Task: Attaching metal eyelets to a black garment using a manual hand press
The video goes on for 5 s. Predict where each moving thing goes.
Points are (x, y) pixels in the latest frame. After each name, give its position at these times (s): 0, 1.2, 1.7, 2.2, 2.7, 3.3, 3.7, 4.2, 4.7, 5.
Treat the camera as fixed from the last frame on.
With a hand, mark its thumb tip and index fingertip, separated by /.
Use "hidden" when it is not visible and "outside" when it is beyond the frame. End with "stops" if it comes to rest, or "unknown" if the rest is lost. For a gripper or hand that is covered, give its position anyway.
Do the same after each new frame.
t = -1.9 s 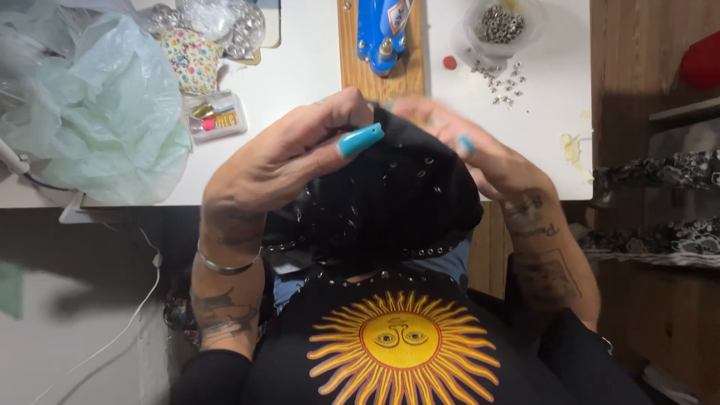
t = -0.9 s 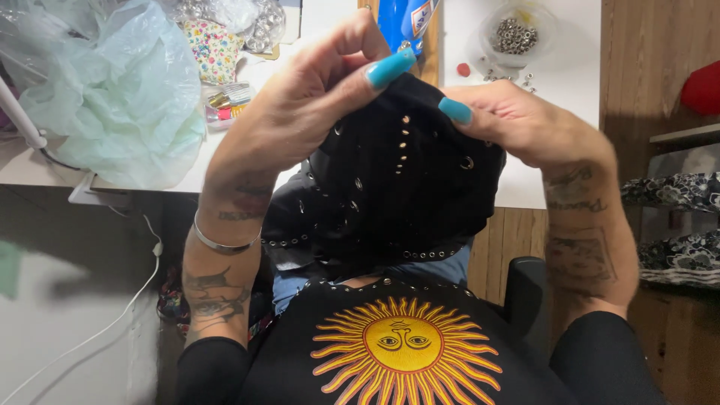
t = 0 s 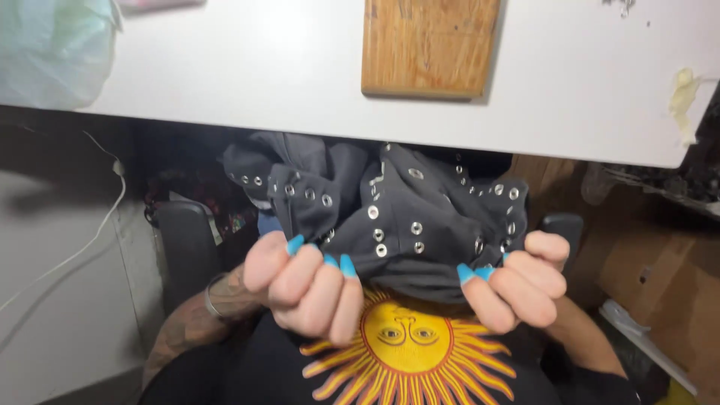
black garment with metal eyelets: (394, 219) (422, 222) (401, 181) (406, 160) (413, 160) (368, 185) (338, 218) (427, 235) (419, 94) (407, 76)
left hand: (331, 273)/(348, 280) (381, 253)/(382, 243) (391, 192)/(398, 194) (338, 172)/(348, 162) (355, 176)/(374, 174) (323, 204)/(348, 191) (324, 244)/(328, 258) (421, 288)/(347, 261) outside outside
right hand: (481, 294)/(469, 277) (500, 214)/(527, 161) (407, 110)/(425, 58) (635, 12)/(675, 24) outside outside outside (618, 374)/(388, 154) outside outside

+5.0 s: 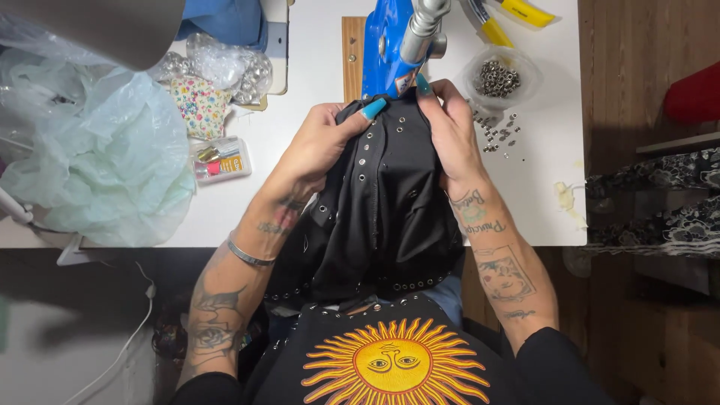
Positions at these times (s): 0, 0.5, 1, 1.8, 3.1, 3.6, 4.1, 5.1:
black garment with metal eyelets: (377, 202) (383, 184) (377, 180) (372, 179) (393, 173) (397, 179) (394, 184) hidden
left hand: (376, 109)/(369, 127) (379, 69)/(356, 99) (373, 63)/(361, 89) (371, 64)/(372, 71) (382, 65)/(371, 79) (386, 64)/(379, 78) (382, 63)/(370, 80) unknown
right hand: (423, 85)/(420, 99) (423, 62)/(422, 60) (411, 53)/(410, 51) (410, 54)/(417, 70) (530, 172)/(521, 156) (505, 177)/(522, 149) (501, 198)/(511, 154) (517, 226)/(516, 229)

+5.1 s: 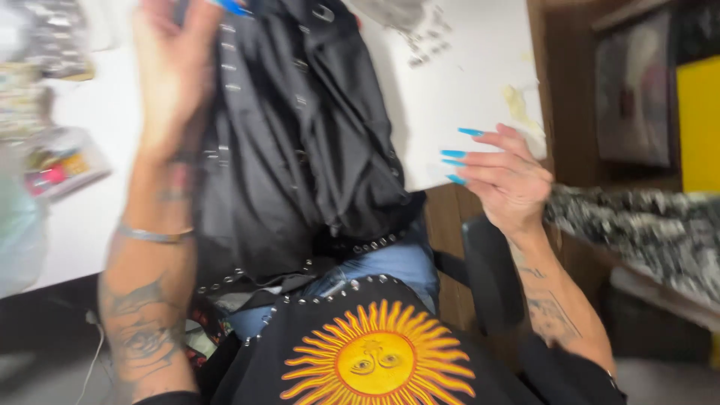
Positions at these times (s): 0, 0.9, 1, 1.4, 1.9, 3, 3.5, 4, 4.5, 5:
black garment with metal eyelets: hidden (264, 171) (265, 171) (265, 171) (263, 171) (259, 165) (257, 165) (258, 170) (264, 155) (280, 169)
right hand: (459, 167)/(458, 172) (237, 17)/(227, 1) (235, 23)/(225, 1) (242, 36)/(224, 16) (238, 42)/(227, 20) (233, 51)/(233, 16) unknown

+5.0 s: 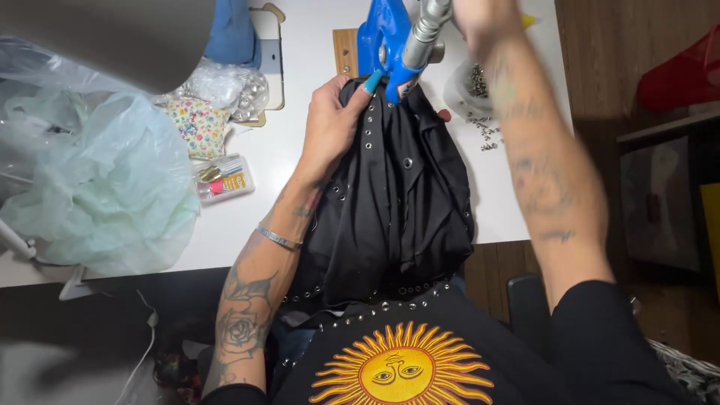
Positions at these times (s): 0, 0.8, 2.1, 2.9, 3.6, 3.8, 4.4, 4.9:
black garment with metal eyelets: (388, 202) (409, 236) (401, 228) (397, 233) (401, 257) (398, 234) (393, 215) (402, 207)
silver lever of the blue hand press: (439, 9) hidden hidden (425, 15) stops
left hand: (375, 78)/(363, 101) (384, 213)/(378, 213) (379, 202)/(380, 204) (377, 208)/(381, 209) (409, 217)/(400, 220) (385, 159)/(377, 174) (370, 113)/(358, 134) (376, 119)/(365, 137)
right hand: outside (511, 163)/(535, 169) (471, 150)/(492, 140) (392, 109)/(401, 104) (422, 236)/(393, 178) (426, 178)/(414, 159) (429, 94)/(429, 102) (420, 95)/(422, 95)

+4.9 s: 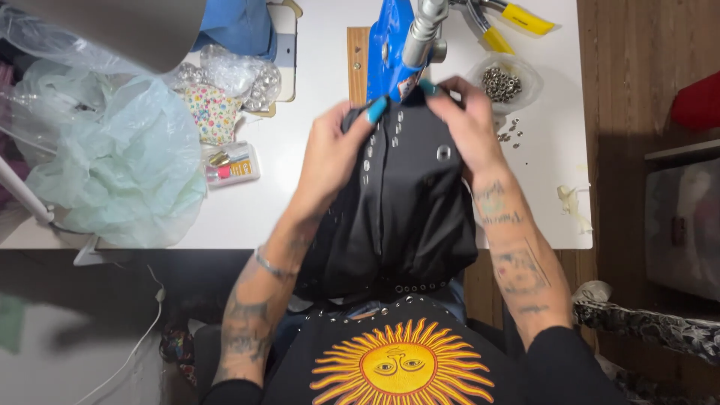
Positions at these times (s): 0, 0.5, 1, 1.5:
left hand: (378, 113)/(368, 130) (386, 137)/(382, 144) (368, 125)/(364, 137) (371, 103)/(373, 111)
right hand: (426, 94)/(429, 94) (440, 106)/(447, 109) (430, 99)/(437, 100) (436, 75)/(451, 77)

